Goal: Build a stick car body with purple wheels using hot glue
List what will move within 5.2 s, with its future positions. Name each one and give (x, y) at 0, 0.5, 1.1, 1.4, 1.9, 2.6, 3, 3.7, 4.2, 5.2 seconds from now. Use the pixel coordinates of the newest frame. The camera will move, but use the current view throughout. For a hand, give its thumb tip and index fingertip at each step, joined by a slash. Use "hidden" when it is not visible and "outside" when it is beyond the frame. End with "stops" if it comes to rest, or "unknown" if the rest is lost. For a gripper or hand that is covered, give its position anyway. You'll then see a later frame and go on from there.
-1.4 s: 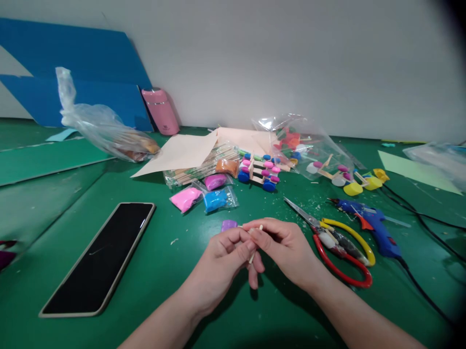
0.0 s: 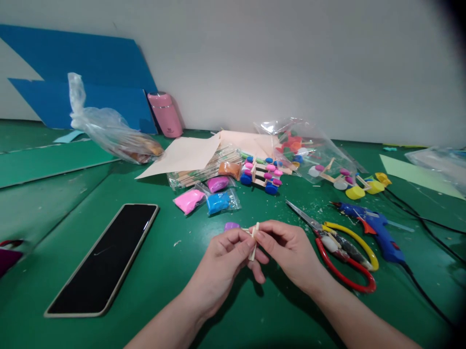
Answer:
short wooden stick: (255, 240) (256, 233) (264, 244) (265, 244) (263, 243) (263, 240) (253, 234) (261, 233) (271, 238) (267, 241)
short wooden stick: (252, 244) (253, 235) (262, 251) (262, 251) (260, 244) (262, 241) (251, 235) (260, 238) (268, 241) (265, 248)
left hand: (257, 237)/(260, 249) (261, 239)/(261, 252) (266, 249)/(270, 266) (267, 248)/(269, 265) (270, 251)/(266, 269) (269, 251)/(273, 268) (252, 242)/(263, 241) (253, 245)/(262, 238) (270, 243)/(273, 278) (269, 243)/(277, 257)
right hand: (257, 233)/(253, 245) (257, 233)/(252, 245) (259, 230)/(265, 246) (259, 230)/(265, 246) (263, 230)/(260, 244) (259, 243)/(262, 255) (258, 243)/(253, 236) (263, 231)/(269, 251) (268, 242)/(269, 253) (264, 228)/(271, 241)

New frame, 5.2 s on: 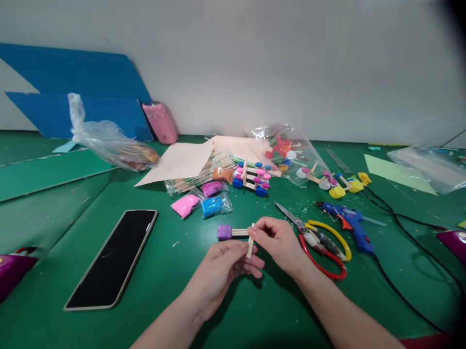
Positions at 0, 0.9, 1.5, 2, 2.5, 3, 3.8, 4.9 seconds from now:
left hand: (252, 242)/(260, 253) (253, 245)/(254, 260) (249, 247)/(257, 257) (260, 246)/(265, 255) (260, 250)/(265, 266) (259, 244)/(267, 253) (251, 231)/(255, 235) (254, 240)/(256, 248)
right hand: (249, 229)/(255, 240) (251, 236)/(251, 242) (251, 234)/(253, 241) (250, 235)/(254, 243) (249, 237)/(252, 248) (251, 237)/(253, 248) (253, 239)/(243, 230) (327, 251)/(319, 230)

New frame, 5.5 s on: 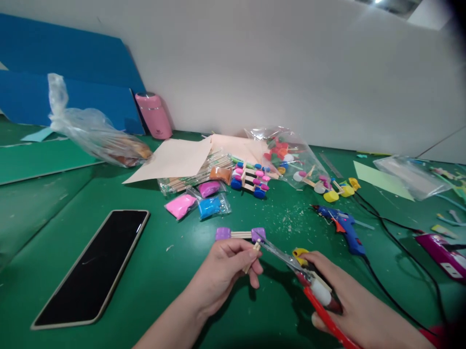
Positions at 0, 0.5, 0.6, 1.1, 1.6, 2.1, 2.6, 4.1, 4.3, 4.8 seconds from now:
scissors with red and yellow handles: (309, 280) (306, 281) (307, 282) (305, 283) (304, 288) (301, 285) (316, 265) (290, 281) stops
short wooden stick: (253, 255) (253, 260) (253, 261) (250, 262) (255, 258) (256, 252) (275, 225) (252, 242) stops
short wooden stick: (250, 257) (251, 263) (250, 265) (247, 267) (252, 260) (252, 255) (251, 252) hidden hidden hidden
left hand: (259, 251)/(261, 259) (261, 256)/(261, 266) (260, 257)/(260, 266) (260, 258)/(259, 267) (262, 262)/(263, 270) (266, 257)/(260, 270) (261, 254)/(258, 270) (250, 245)/(251, 266) (251, 244)/(253, 264) (251, 243)/(254, 258)
right hand: (316, 314)/(297, 261) (315, 320)/(291, 276) (314, 318)/(291, 276) (313, 318)/(290, 283) (303, 313)/(292, 296) (296, 300)/(289, 285) (309, 280)/(309, 276) (285, 296)/(282, 285) (286, 296)/(282, 286) (284, 296)/(277, 284)

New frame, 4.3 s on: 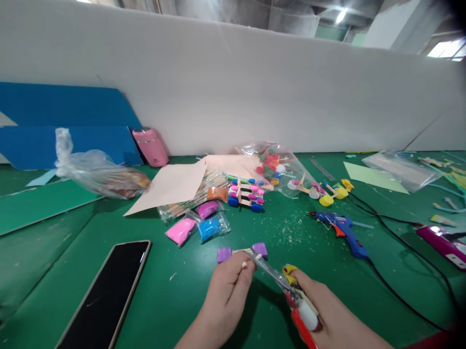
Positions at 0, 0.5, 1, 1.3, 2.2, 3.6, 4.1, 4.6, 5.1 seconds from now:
scissors with red and yellow handles: (296, 300) (296, 299) (298, 300) (293, 292) stops
short wooden stick: (252, 261) (250, 259) (249, 258) (246, 259) (243, 257) stops
left hand: (251, 262)/(254, 282) (251, 261)/(255, 276) (251, 259)/(251, 278) (249, 260)/(254, 272) (247, 256)/(250, 269) (249, 261)/(254, 268) (249, 258)/(252, 273) (249, 257)/(250, 270) (248, 257)/(249, 270)
right hand: (292, 313)/(287, 302) (290, 313)/(283, 301) (292, 317)/(288, 303) (288, 315)/(283, 291) (286, 315)/(282, 280) (288, 309)/(282, 289) (287, 300)/(288, 292) (285, 300)/(287, 297) (283, 301)/(286, 295)

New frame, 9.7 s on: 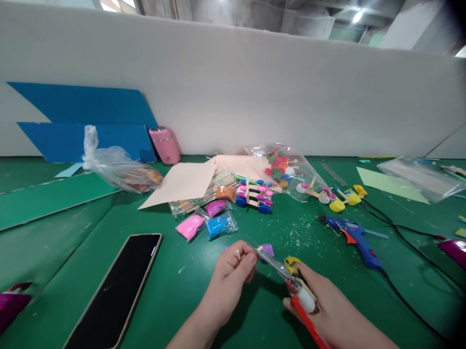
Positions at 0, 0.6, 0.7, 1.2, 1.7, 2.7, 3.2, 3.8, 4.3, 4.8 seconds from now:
scissors with red and yellow handles: (296, 286) (297, 287) (297, 286) (298, 287) (302, 294) hidden hidden (332, 287) (340, 268) (309, 284)
short wooden stick: (249, 252) (246, 249) (247, 248) (247, 251) (252, 257) (264, 263) (266, 263) (256, 265) (263, 264) (259, 266)
left hand: (256, 252)/(254, 265) (253, 248)/(253, 262) (253, 247)/(253, 261) (253, 250)/(256, 264) (254, 258)/(258, 270) (261, 272)/(265, 282) (260, 273)/(265, 283) (258, 264)/(266, 268) (259, 268)/(268, 270) (260, 267)/(271, 265)
right hand: (289, 302)/(292, 291) (289, 310)/(289, 291) (292, 310)/(290, 293) (292, 312)/(289, 301) (294, 323)/(291, 311) unknown

